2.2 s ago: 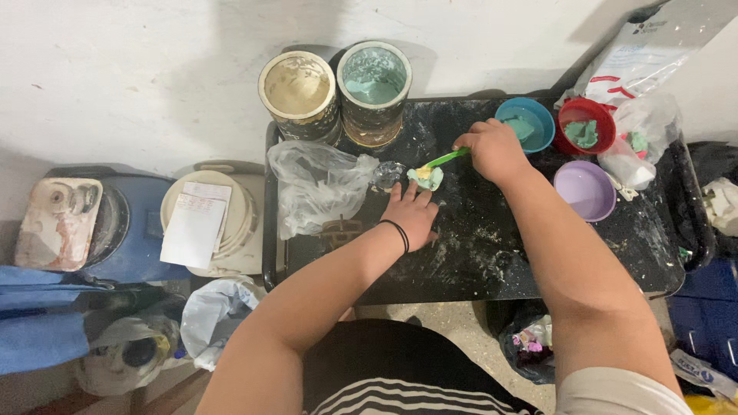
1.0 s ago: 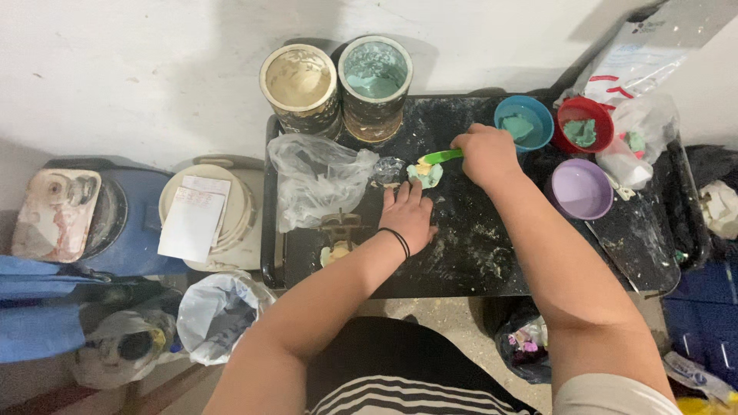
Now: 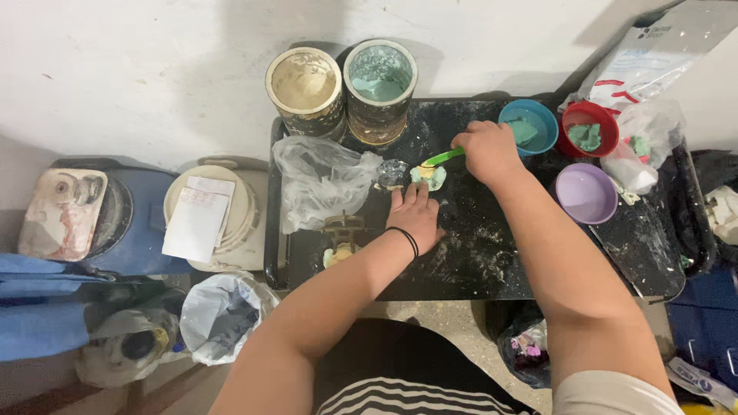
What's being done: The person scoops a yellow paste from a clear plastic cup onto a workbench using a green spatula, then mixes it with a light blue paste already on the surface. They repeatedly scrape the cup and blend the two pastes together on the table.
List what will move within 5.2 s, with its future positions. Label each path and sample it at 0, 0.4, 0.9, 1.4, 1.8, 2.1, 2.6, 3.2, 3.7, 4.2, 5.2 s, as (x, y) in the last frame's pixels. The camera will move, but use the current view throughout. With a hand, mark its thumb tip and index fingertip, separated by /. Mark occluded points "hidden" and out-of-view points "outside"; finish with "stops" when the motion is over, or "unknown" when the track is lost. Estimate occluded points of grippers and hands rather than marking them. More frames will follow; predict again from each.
green spatula: (444, 157) (463, 165) (467, 193) (600, 248) (573, 266) (577, 286) (604, 267) (512, 273) (414, 253) (330, 257) (344, 245)
gray mixing cup: hidden hidden (567, 255) (567, 255) (581, 263) (575, 261) (563, 255) (479, 268) (381, 257) (285, 229) (299, 226)
left hand: (445, 230)/(430, 204) (443, 233)/(429, 206) (442, 235)/(428, 207) (474, 267)/(464, 252) (568, 298)/(585, 223) (563, 287)/(583, 228) (557, 243)/(531, 227) (476, 261)/(480, 222) (389, 257)/(384, 216) (235, 218)/(274, 182) (304, 228)/(303, 192)
right hand: (474, 150)/(457, 147) (494, 168)/(478, 160) (484, 205)/(479, 193) (603, 271)/(597, 253) (585, 306)/(585, 281) (601, 321)/(589, 298) (602, 285)/(595, 278) (546, 275)/(527, 266) (450, 282)/(436, 259) (348, 299)/(344, 261) (372, 274)/(359, 250)

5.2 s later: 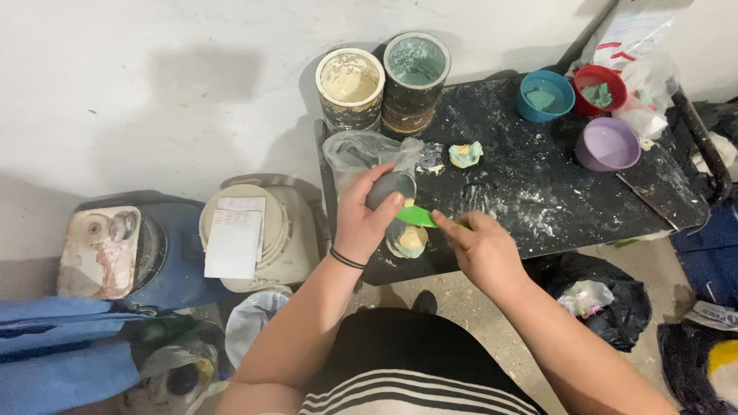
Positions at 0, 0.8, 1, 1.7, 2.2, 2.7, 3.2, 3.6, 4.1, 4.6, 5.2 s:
green spatula: (421, 218) (450, 183) (444, 171) (459, 163) (462, 174) (492, 175) (496, 194) (466, 196) (466, 211) (470, 204) (449, 215)
gray mixing cup: (393, 198) (400, 233) (402, 236) (406, 231) (413, 230) (423, 232) (430, 201) (455, 202) (456, 197) stops
left hand: (404, 196)/(393, 166) (390, 202)/(404, 195) (394, 207)/(406, 199) (396, 200)/(409, 193) (406, 200)/(417, 193) (412, 201)/(425, 193) (414, 174)/(425, 166) (432, 183)/(443, 160) (445, 176)/(447, 156) (462, 178)/(458, 154) (437, 186)/(452, 156)
right hand: (452, 240)/(436, 219) (457, 205)/(455, 185) (448, 186)/(448, 171) (464, 180)/(463, 164) (473, 191)/(469, 179) (512, 189)/(505, 176) (517, 213)/(503, 201) (500, 223)/(489, 205) (493, 231)/(481, 219) (492, 223)/(478, 209) (459, 239)/(457, 222)

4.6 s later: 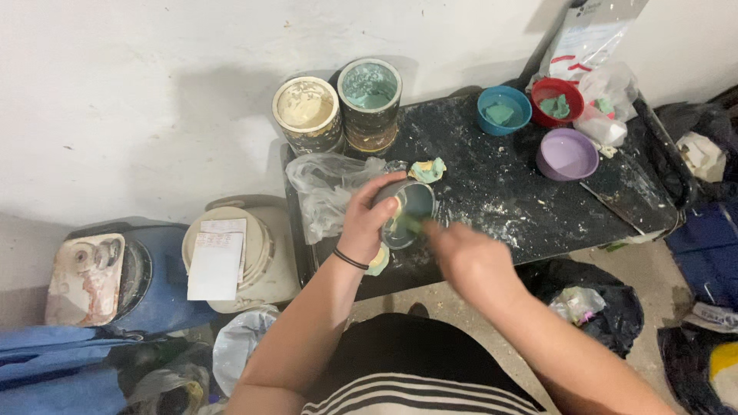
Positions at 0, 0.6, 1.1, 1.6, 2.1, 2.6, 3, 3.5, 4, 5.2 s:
green spatula: (416, 225) (402, 235) (423, 216) (430, 201) (409, 205) (426, 152) (422, 155) (416, 155) (423, 146) (454, 154)
gray mixing cup: (405, 213) (394, 217) (402, 208) (395, 203) (359, 193) (344, 224) (345, 227) (338, 229) (337, 231) (351, 231)
left hand: (403, 201)/(402, 176) (369, 212)/(389, 181) (375, 186)/(392, 179) (407, 197)/(397, 171) (356, 189)/(346, 166) (332, 220)/(326, 197) (336, 227)/(328, 202) (327, 230)/(321, 205) (326, 232)/(321, 207) (340, 229)/(336, 204)
right hand: (437, 243)/(425, 229) (411, 259)/(412, 241) (451, 228)/(429, 214) (458, 220)/(445, 198) (427, 214)/(415, 218) (439, 146)/(432, 143) (433, 146)/(428, 147) (426, 143)/(424, 144) (436, 134)/(433, 134) (472, 151)/(465, 147)

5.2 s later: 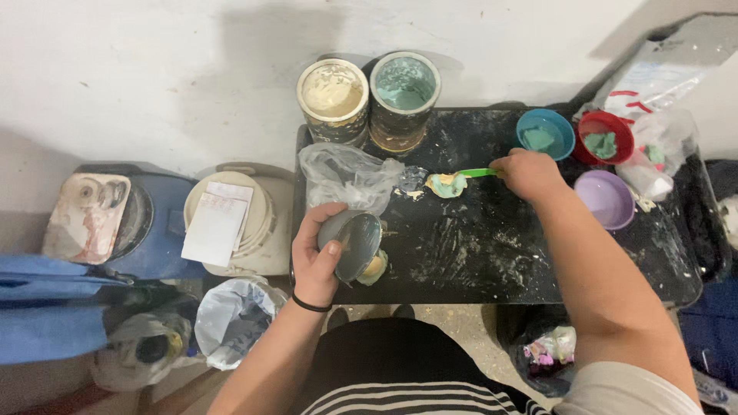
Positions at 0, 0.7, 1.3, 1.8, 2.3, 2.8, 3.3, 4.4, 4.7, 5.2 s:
green spatula: (480, 173) (479, 219) (458, 271) (444, 277) (418, 198) (427, 200) (449, 219) (447, 292) (437, 296) (580, 323)
gray mixing cup: (352, 244) (369, 244) (402, 242) (385, 245) (350, 233) (348, 232) (355, 236) (388, 255) (426, 300) (534, 325)
left hand: (340, 242)/(342, 210) (350, 233)/(361, 205) (380, 212)/(399, 209) (364, 215)/(384, 212) (322, 202)/(347, 192) (320, 203)/(347, 191) (326, 206)/(352, 194) (370, 224)/(388, 212) (426, 269)/(447, 248) (526, 301)/(533, 286)
right hand: (500, 175)/(493, 169) (486, 230)/(490, 222) (490, 293)/(473, 272) (464, 295)/(455, 287) (413, 221)/(417, 203) (420, 216)/(430, 200) (452, 246)/(450, 221) (472, 316)/(467, 307) (463, 313)/(461, 301) (614, 342)/(593, 321)

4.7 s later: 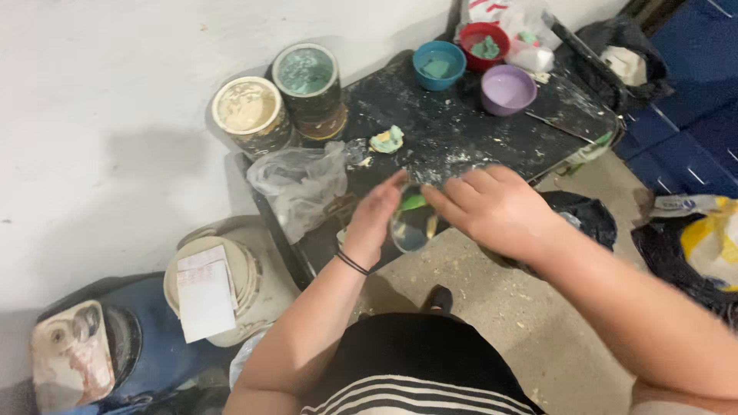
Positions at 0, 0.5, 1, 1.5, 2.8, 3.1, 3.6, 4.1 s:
green spatula: (415, 202) (526, 159) (598, 143) (616, 167) (629, 161) (676, 144) (708, 155) (693, 178)
gray mixing cup: (412, 219) (506, 190) (609, 140) (641, 142) (692, 120) (657, 128) (692, 134) outside
left hand: (396, 187)/(407, 173) (486, 175)/(485, 163) (596, 133)/(586, 104) (625, 128)/(619, 113) (672, 111)/(659, 99) (635, 104)/(634, 103) (693, 126)/(681, 108) (721, 119)/(716, 104)
right hand: (442, 203)/(435, 194) (556, 157)/(534, 152) (643, 164)/(625, 146) (661, 195)/(643, 177) (644, 186)/(626, 173) (686, 169)/(692, 146) (727, 176)/(733, 152) (720, 196)/(690, 189)

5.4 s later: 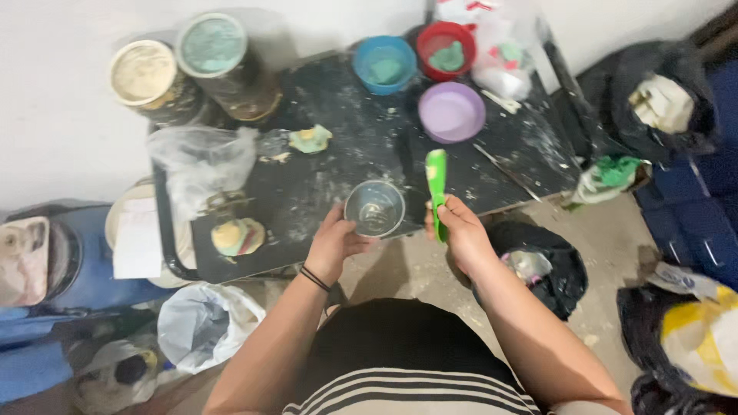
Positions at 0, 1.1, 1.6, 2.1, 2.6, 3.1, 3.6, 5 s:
green spatula: (437, 194) (418, 188) stops
gray mixing cup: (374, 209) (337, 199) stops
purple bowl: (451, 112) (446, 117) (384, 172) (371, 183) (370, 181) (369, 182) (366, 183) (417, 136)
left hand: (354, 223)/(348, 204) (300, 258)/(301, 235) (316, 275)/(316, 252) (321, 281)/(324, 264) (319, 279)/(324, 262) (317, 274)/(318, 251) (314, 275)/(312, 247) (320, 276)/(320, 254)
right hand: (439, 207)/(430, 207) (440, 148)/(454, 143) (393, 209)/(406, 196) (390, 216)/(398, 206) (389, 215)/(398, 207) (389, 214)/(399, 207) (391, 215)/(400, 208) (311, 238)/(328, 187)

